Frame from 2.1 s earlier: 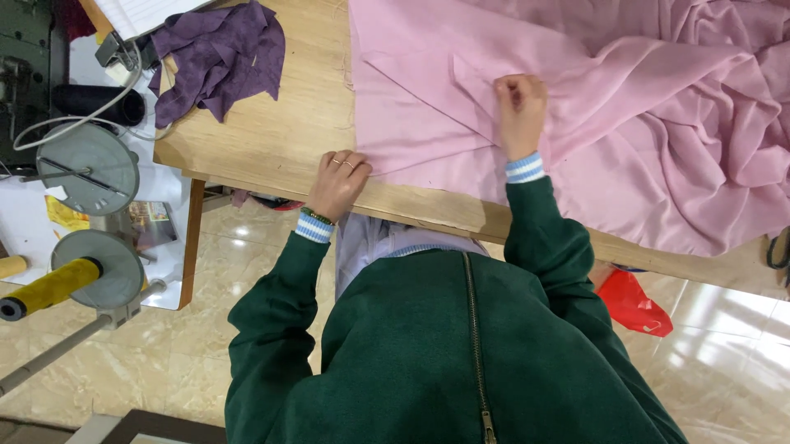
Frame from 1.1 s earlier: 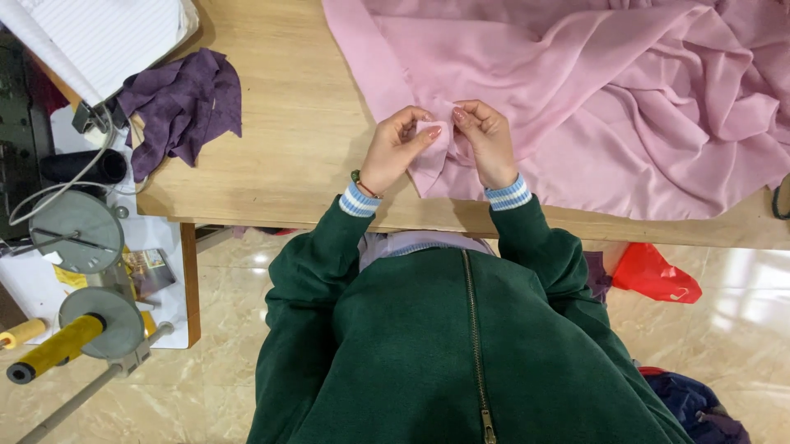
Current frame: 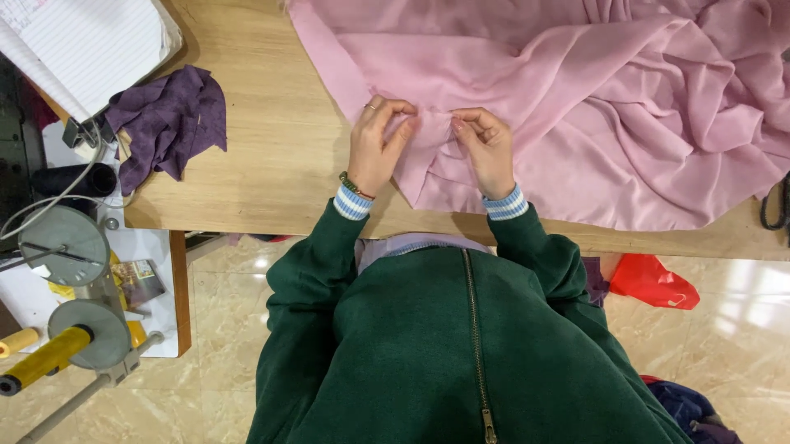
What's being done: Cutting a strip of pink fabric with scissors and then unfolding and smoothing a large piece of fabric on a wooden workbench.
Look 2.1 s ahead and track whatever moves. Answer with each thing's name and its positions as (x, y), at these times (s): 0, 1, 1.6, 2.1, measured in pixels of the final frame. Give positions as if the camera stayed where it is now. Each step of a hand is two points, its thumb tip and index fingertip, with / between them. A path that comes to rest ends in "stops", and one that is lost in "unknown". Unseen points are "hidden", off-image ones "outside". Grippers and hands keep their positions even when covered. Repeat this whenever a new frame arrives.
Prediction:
left hand: (417, 118)/(412, 113) (431, 128)/(435, 112) (428, 125)/(419, 125) (436, 135)/(426, 140)
right hand: (453, 120)/(449, 111) (442, 127)/(433, 117) (439, 128)/(436, 119) (448, 122)/(448, 120)

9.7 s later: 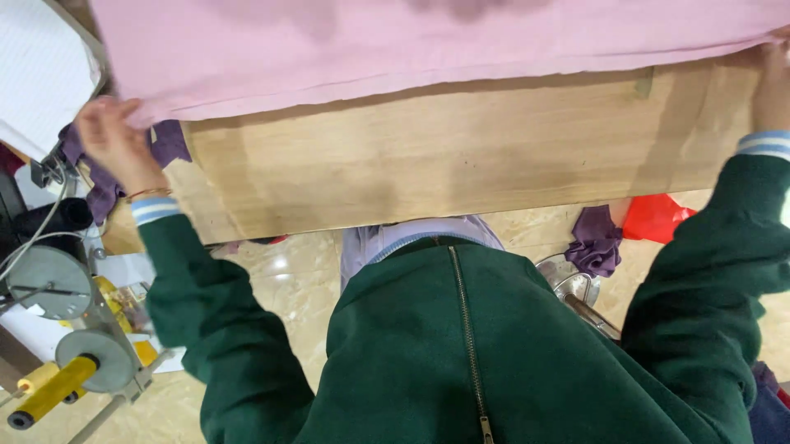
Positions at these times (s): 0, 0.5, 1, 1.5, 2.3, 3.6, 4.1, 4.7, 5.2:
large pink fabric: (432, 39) (443, 82) (440, 101) (459, 91) (413, 107) (442, 122) (436, 107) (381, 60) (431, 94)
bunch of purple fabric scraps: (109, 170) (109, 170) (109, 170) (87, 155) (106, 168) stops
left hand: (115, 100)/(108, 104) (178, 153)/(173, 159) (190, 188)/(173, 183) (133, 147)/(108, 135) (206, 197)/(204, 211) (211, 216)/(209, 225) (184, 224)/(158, 222) (80, 142)/(35, 147) (178, 168)/(158, 161)
right hand: (770, 38)/(773, 32) (692, 120)/(701, 103) (697, 153)/(696, 145) (686, 159)/(680, 135) (722, 154)/(709, 159) (686, 149)/(700, 155) (745, 131)/(748, 116) (760, 80)/(754, 72) (692, 113)/(701, 126)

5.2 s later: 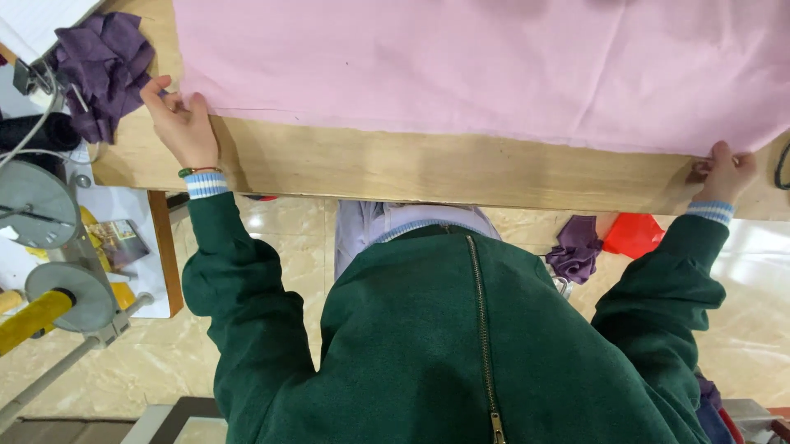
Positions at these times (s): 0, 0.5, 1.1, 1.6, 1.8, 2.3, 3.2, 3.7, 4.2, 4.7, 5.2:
large pink fabric: (481, 68) (481, 82) (475, 88) (473, 91) (475, 92) (471, 90) (469, 84) stops
left hand: (191, 95)/(171, 82) (194, 135)/(183, 117) (300, 133)/(300, 130) (286, 122)/(287, 120) (280, 118)/(283, 116) (267, 130)/(271, 131) (236, 146)/(237, 142) (193, 146)/(196, 143) (194, 146)/(187, 142) (221, 137)/(213, 151) (219, 136)/(205, 136)
right hand: (721, 141)/(726, 155) (719, 176)/(731, 179) (490, 161)/(491, 152) (491, 156)/(495, 149) (495, 153)/(497, 150) (518, 158)/(515, 156) (506, 165)/(504, 162) (506, 164)/(503, 163) (504, 165)/(501, 164) (508, 161)/(507, 161) (514, 160)/(512, 159)

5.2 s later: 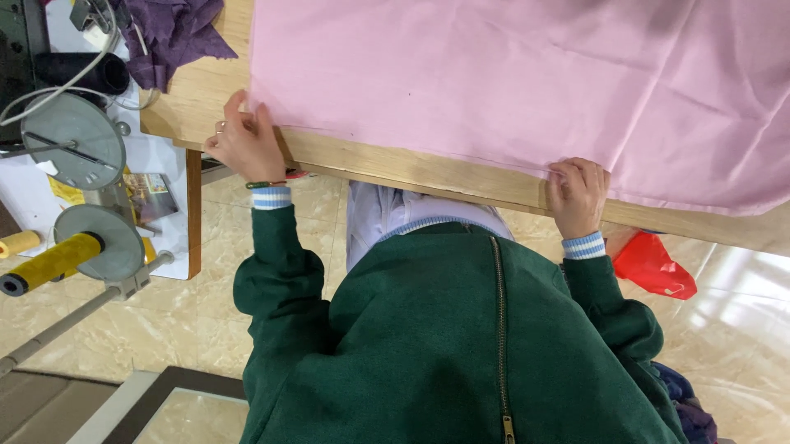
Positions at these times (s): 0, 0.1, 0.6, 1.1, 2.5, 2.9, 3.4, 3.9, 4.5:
large pink fabric: (518, 86) (517, 86) (518, 83) (516, 86) (517, 56) (517, 56) (517, 56) (517, 56) (510, 77)
large black scissors: hidden hidden hidden hidden outside outside outside (575, 196) (451, 189)
left hand: (264, 107)/(251, 105) (257, 108)/(250, 108) (269, 111)/(249, 115) (323, 89)/(314, 96) (456, 127)/(443, 88) (454, 124)/(442, 86) (455, 124)/(437, 80) (407, 104)/(410, 89) (404, 99)/(410, 90)
right hand: (553, 170)/(552, 169) (551, 171)/(550, 170) (548, 168)/(547, 166) (546, 169)/(547, 164) outside outside (728, 282)/(726, 282) (558, 244)/(543, 220) (463, 227)/(454, 198)

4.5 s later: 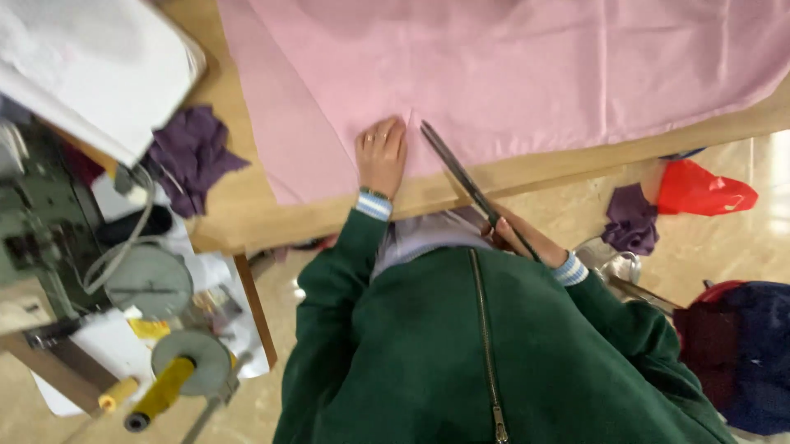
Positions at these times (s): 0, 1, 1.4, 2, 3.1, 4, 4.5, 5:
large pink fabric: (481, 80) (477, 90) (476, 91) (515, 56) stops
large black scissors: (475, 191) (449, 170) (453, 171) (582, 144) outside outside stops
left hand: (402, 136)/(404, 127) (405, 131)/(412, 125) (405, 132)/(413, 123) (420, 123)/(411, 106) (261, 251)/(246, 249) (494, 270)/(482, 268) (525, 106)/(515, 87) (563, 109)/(563, 78)
right hand: (501, 219)/(481, 198) (463, 197)/(457, 174) (468, 193)/(462, 177) (588, 176)/(554, 167) outside outside (720, 13)/outside (661, 47)/(695, 8)

